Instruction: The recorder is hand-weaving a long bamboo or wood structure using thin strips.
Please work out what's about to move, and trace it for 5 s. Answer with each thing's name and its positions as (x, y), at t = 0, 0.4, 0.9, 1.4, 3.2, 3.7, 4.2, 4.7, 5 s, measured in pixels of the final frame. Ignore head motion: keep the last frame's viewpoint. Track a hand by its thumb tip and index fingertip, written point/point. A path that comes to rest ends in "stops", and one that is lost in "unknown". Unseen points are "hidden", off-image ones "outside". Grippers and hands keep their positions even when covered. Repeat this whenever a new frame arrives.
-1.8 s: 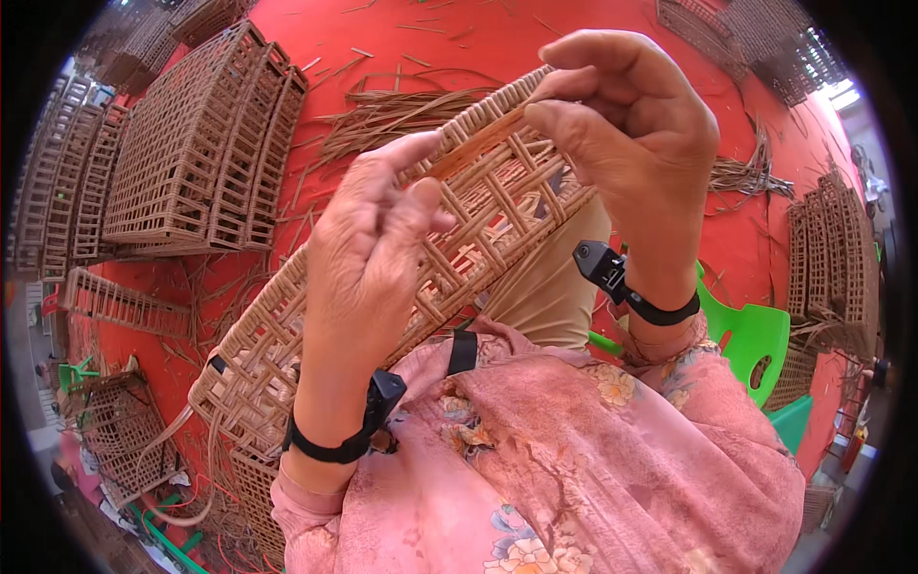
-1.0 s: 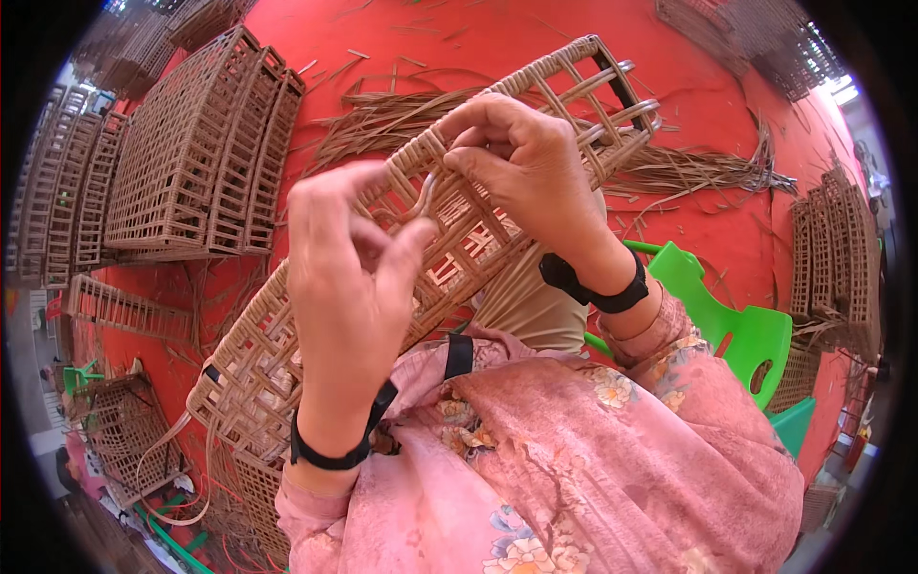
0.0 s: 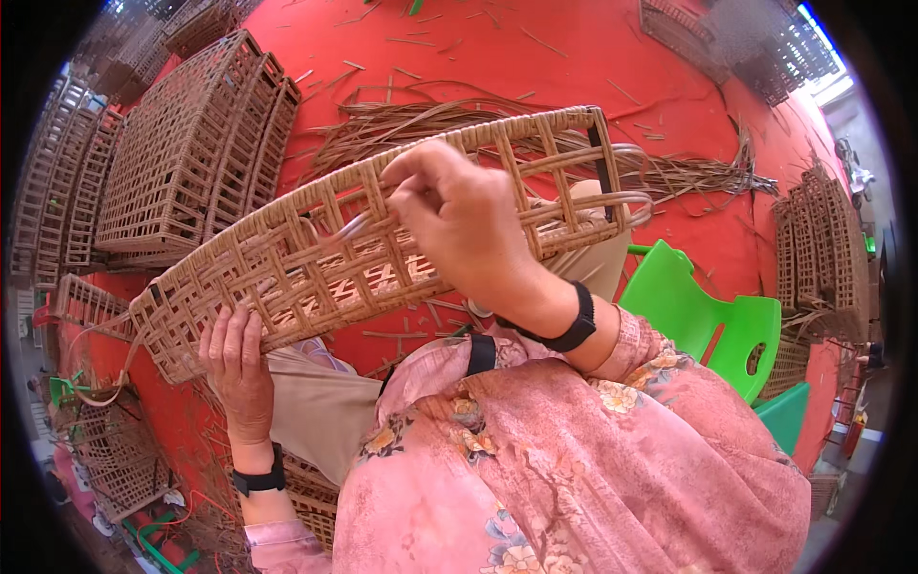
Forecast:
long woven basket frame: (370, 244) (377, 245) (403, 255) (412, 249) (468, 235) (443, 233) (398, 247) (326, 286) (345, 268)
thin brown weaving strip: (351, 225) (449, 195) (424, 205) (450, 208) (607, 131) (527, 158) (544, 136) (550, 127) (567, 133)
left hand: (251, 340)/(255, 315) (252, 348)/(250, 312) (398, 227)/(397, 231) (426, 204)/(420, 204) (571, 128)/(576, 114) outside (318, 302)/(315, 280) (326, 308)/(316, 293) (163, 341)/(136, 309)
right hand: (402, 190)/(397, 172) (568, 128)/(570, 94) (506, 177)/(504, 150) (480, 181)/(480, 164) (653, 116)/(658, 95) (582, 130)/(576, 118) (602, 162)/(600, 145) (686, 85)/(679, 77) (676, 100)/(667, 107)

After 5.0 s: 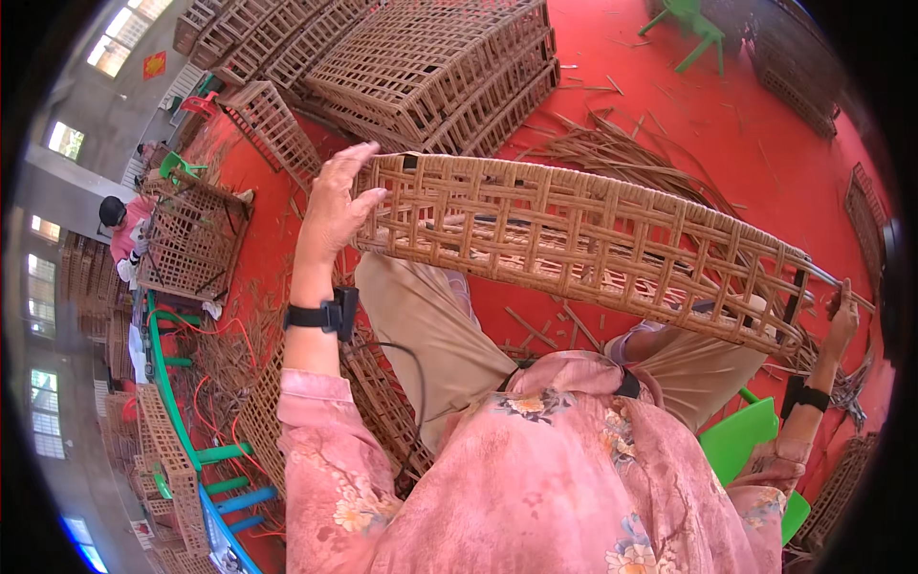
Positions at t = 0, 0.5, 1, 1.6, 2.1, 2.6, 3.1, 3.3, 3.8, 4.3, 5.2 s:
long woven basket frame: (581, 241) (565, 241) (556, 246) (574, 255) (569, 248) (572, 242) (567, 244) (569, 242) (581, 246) (589, 245) (602, 248)
thin brown weaving strip: (760, 258) (763, 269) (772, 274) (783, 279) (841, 279) (849, 294) (851, 294) (853, 297) (859, 302) (855, 302) (852, 298)
left hand: (373, 179)/(368, 135) (378, 177)/(392, 155) (368, 195)/(377, 171) (412, 202)/(420, 164) (416, 191)/(422, 163) (409, 175)/(413, 144) (439, 175)/(456, 152) (446, 167)/(459, 149) (487, 189)/(508, 156) (502, 189)/(521, 162) (564, 197)/(577, 164)
right hand: (846, 283)/(837, 285) (855, 297)/(847, 294) (856, 297)/(848, 293) (848, 287)/(841, 275) (825, 272)/(816, 261) (825, 279)/(812, 266) (824, 284)/(815, 270) (823, 281)/(815, 272) stops

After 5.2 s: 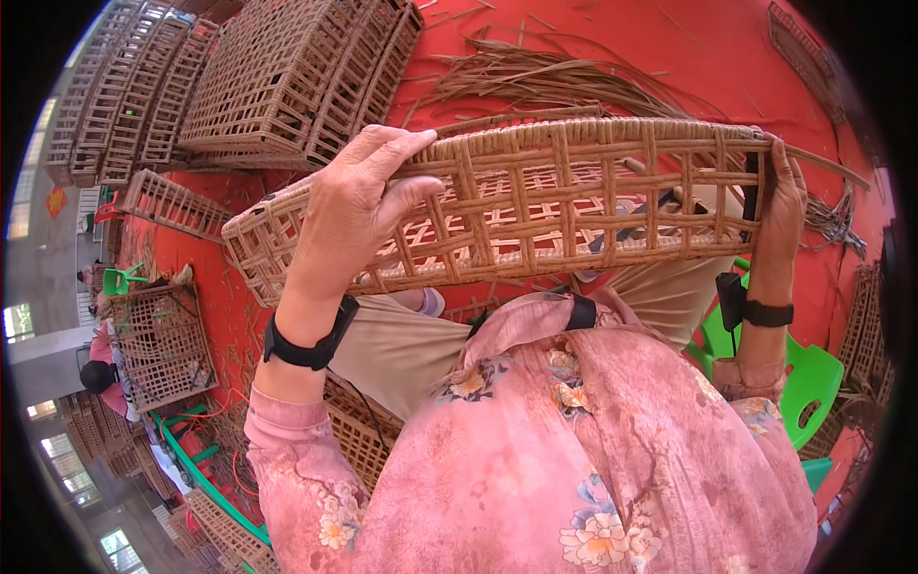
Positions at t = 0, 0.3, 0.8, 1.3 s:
long woven basket frame: (499, 205) (507, 199) (518, 197) (524, 195)
left hand: (428, 176)/(426, 133) (427, 170)/(438, 132) (441, 157)/(444, 128) (437, 168)/(450, 131)

